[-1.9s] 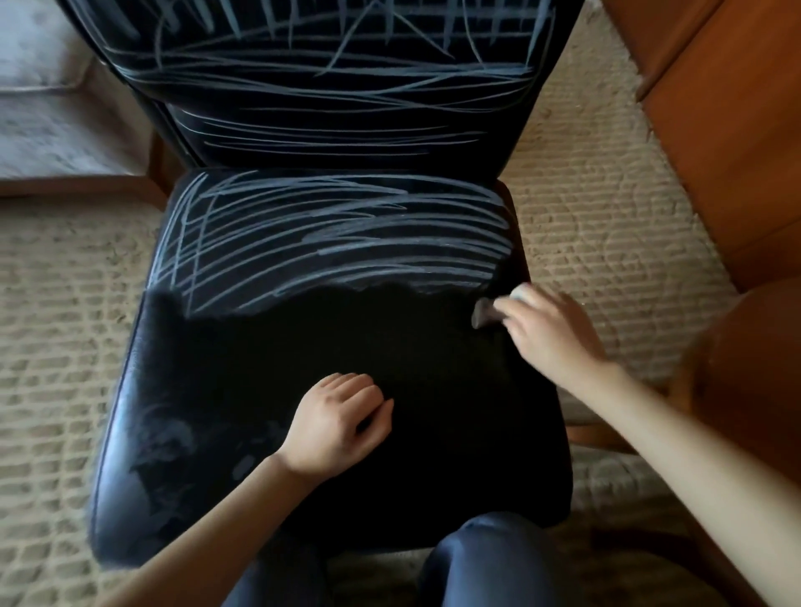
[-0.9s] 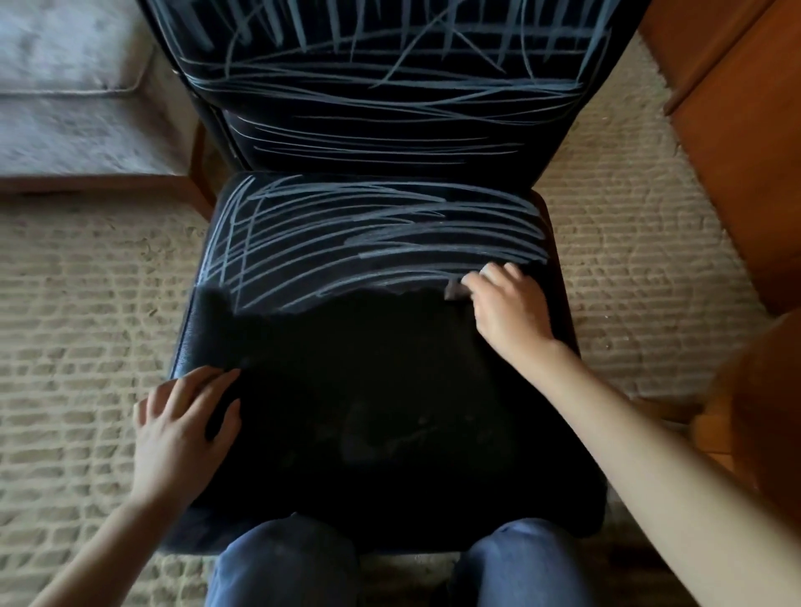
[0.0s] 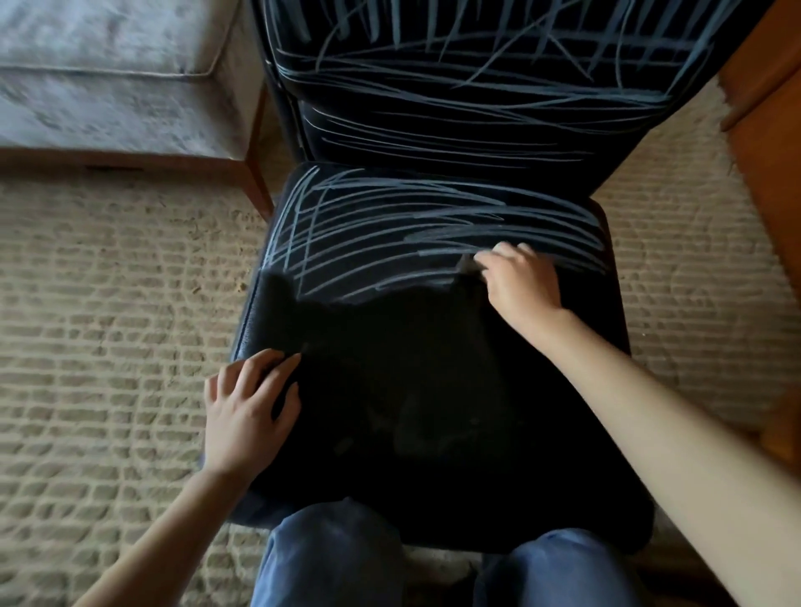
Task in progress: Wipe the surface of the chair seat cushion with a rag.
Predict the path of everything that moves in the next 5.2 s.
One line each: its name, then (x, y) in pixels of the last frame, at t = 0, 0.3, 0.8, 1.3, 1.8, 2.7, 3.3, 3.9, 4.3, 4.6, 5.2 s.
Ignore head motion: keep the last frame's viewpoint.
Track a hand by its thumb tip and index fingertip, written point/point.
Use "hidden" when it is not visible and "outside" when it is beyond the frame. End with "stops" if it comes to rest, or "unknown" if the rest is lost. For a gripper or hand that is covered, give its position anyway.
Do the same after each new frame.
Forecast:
small dark gray rag: (471, 265) (401, 337) (414, 320) (386, 326) (351, 325) (286, 332) (258, 282) (263, 253) (433, 249) (349, 258) (416, 258)
right hand: (497, 270)/(483, 263) (435, 353)/(419, 349) (445, 315)/(425, 314) (422, 323)/(400, 321) (383, 321)/(367, 321) (310, 333)/(300, 335) (278, 262)/(276, 271) (293, 248)/(278, 247) (453, 253)/(446, 246) (361, 273)/(360, 271) (427, 295)/(420, 289)

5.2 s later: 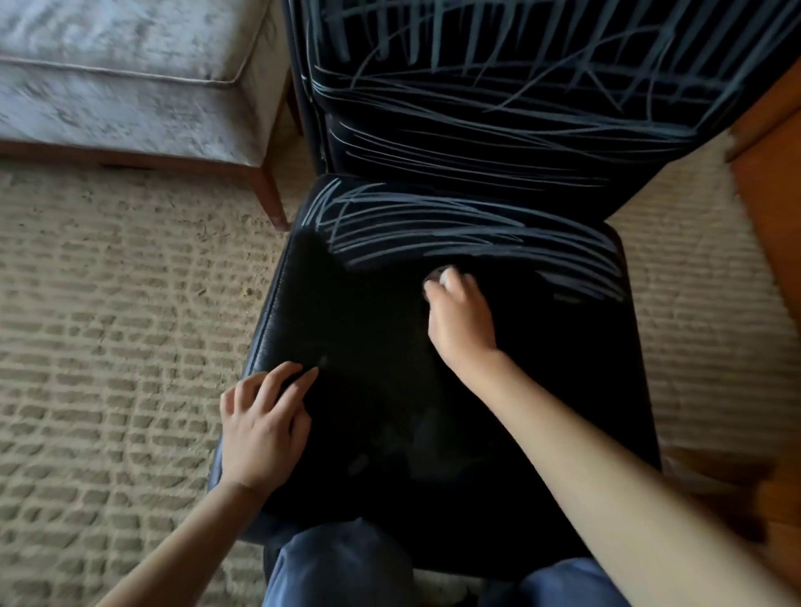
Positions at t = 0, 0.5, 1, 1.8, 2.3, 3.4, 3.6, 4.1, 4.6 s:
small dark gray rag: (436, 277) (581, 313) (581, 316) (594, 259) (560, 247) (483, 273) (507, 240) (486, 221) (444, 222)
left hand: (299, 405)/(309, 368) (497, 355)/(497, 336) (505, 353)/(501, 322) (505, 349)/(504, 321) (506, 349)/(504, 321) (459, 292)/(450, 279) (359, 279)/(349, 275) (306, 308)/(268, 295) (310, 305)/(271, 302)
right hand: (445, 314)/(437, 308) (602, 329)/(594, 312) (609, 339)/(603, 310) (628, 280)/(608, 262) (590, 259)/(577, 248) (508, 299)/(500, 290) (532, 243)/(522, 242) (510, 229)/(501, 221) (473, 226)/(458, 218)

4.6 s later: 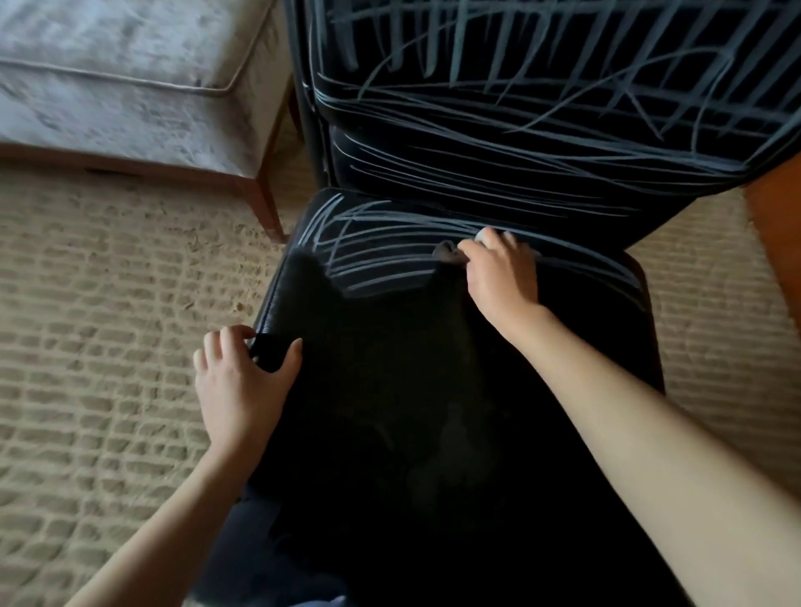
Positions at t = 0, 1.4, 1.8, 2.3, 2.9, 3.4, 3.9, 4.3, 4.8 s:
small dark gray rag: (449, 254) (325, 280) (302, 299) (291, 279) (284, 234) (308, 208) (318, 271) (309, 241) (394, 233)
right hand: (482, 260)/(465, 250) (361, 273)/(350, 277) (338, 287)/(327, 293) (322, 268)/(316, 275) (309, 219)/(306, 226) (341, 212)/(337, 218) (353, 270)/(347, 278) (340, 264)/(335, 253) (404, 240)/(407, 241)

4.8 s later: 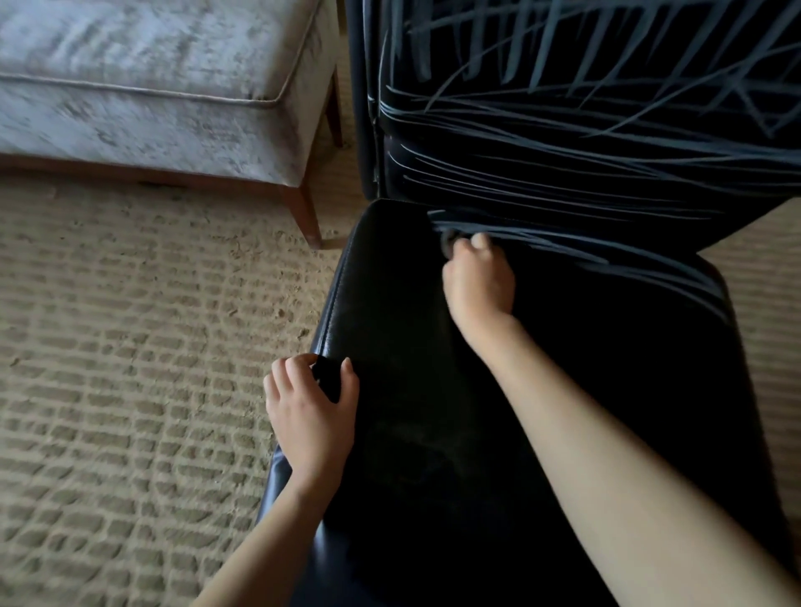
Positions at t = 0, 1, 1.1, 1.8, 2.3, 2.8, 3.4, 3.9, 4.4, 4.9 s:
small dark gray rag: (452, 243) (424, 216) (421, 203) (456, 229) (475, 220) (501, 259) (682, 338) (692, 256) (670, 245) (680, 252)
left hand: (343, 361)/(317, 366) (340, 362)/(319, 365) (340, 362)/(319, 365) (340, 362)/(316, 365) (339, 361)/(316, 364) (337, 364)/(314, 366) (589, 389)/(593, 341) (635, 452)/(649, 415) (636, 448)/(652, 414) (577, 377)/(583, 349)
right hand: (463, 251)/(464, 251) (458, 221)/(439, 208) (450, 204)/(437, 200) (495, 236)/(478, 221) (510, 225)/(494, 212) (507, 294)/(511, 291) (723, 374)/(708, 344) (727, 277)/(711, 270) (690, 261)/(674, 244) (698, 265)/(692, 258)

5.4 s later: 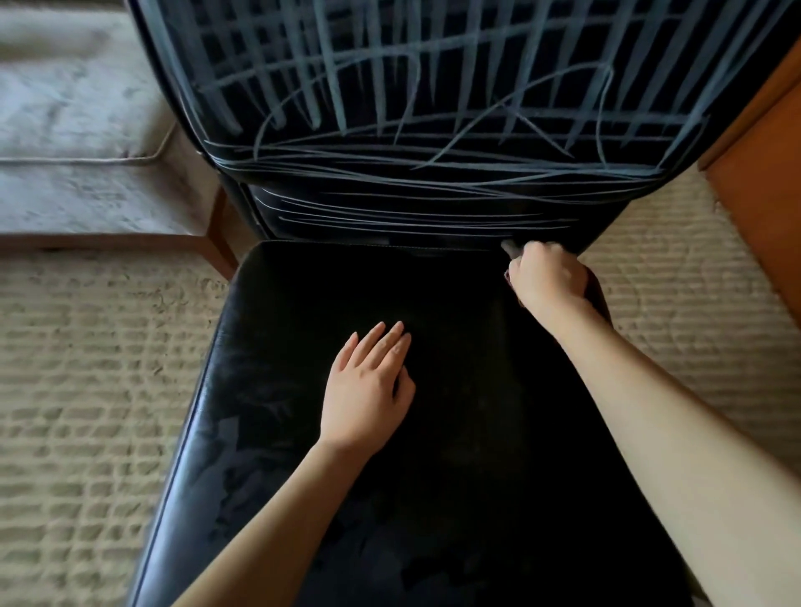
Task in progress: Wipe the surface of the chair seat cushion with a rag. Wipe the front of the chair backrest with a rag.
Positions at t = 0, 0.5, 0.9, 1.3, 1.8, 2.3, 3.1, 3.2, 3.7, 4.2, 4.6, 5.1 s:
small dark gray rag: (512, 250) (392, 257) (618, 324) (219, 445) (410, 422) outside hidden hidden outside outside hidden hidden
left hand: (402, 367)/(404, 339) (396, 370)/(401, 340) (305, 371)/(304, 333) (194, 469)/(190, 418) (222, 460)/(210, 401) (468, 23)/outside unknown
right hand: (525, 253)/(530, 255) (406, 264)/(406, 262) (635, 345)/(633, 334) (246, 467)/(249, 462) (433, 437)/(422, 412) outside unknown

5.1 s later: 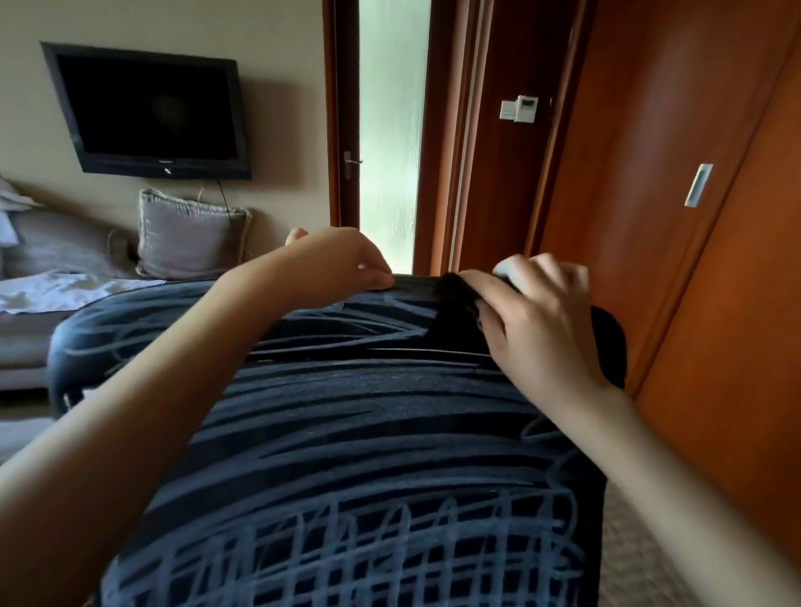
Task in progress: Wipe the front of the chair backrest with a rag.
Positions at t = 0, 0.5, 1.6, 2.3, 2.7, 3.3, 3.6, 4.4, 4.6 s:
small dark gray rag: (459, 298) (412, 299) (295, 341) (292, 290) (262, 295) (213, 282) (115, 373) (20, 298) outside
left hand: (394, 274)/(396, 278) (366, 266)/(368, 274) (267, 270)/(266, 270) (270, 258)/(274, 263) (206, 277)/(202, 281) (170, 280)/(182, 283) (71, 306)/(84, 304) outside outside
right hand: (494, 293)/(472, 275) (442, 297)/(420, 279) (332, 301)/(314, 306) (327, 270)/(301, 265) (307, 269)/(276, 265) (267, 273)/(237, 268) (166, 337)/(145, 351) (83, 277)/(69, 288) (18, 368)/(14, 387)

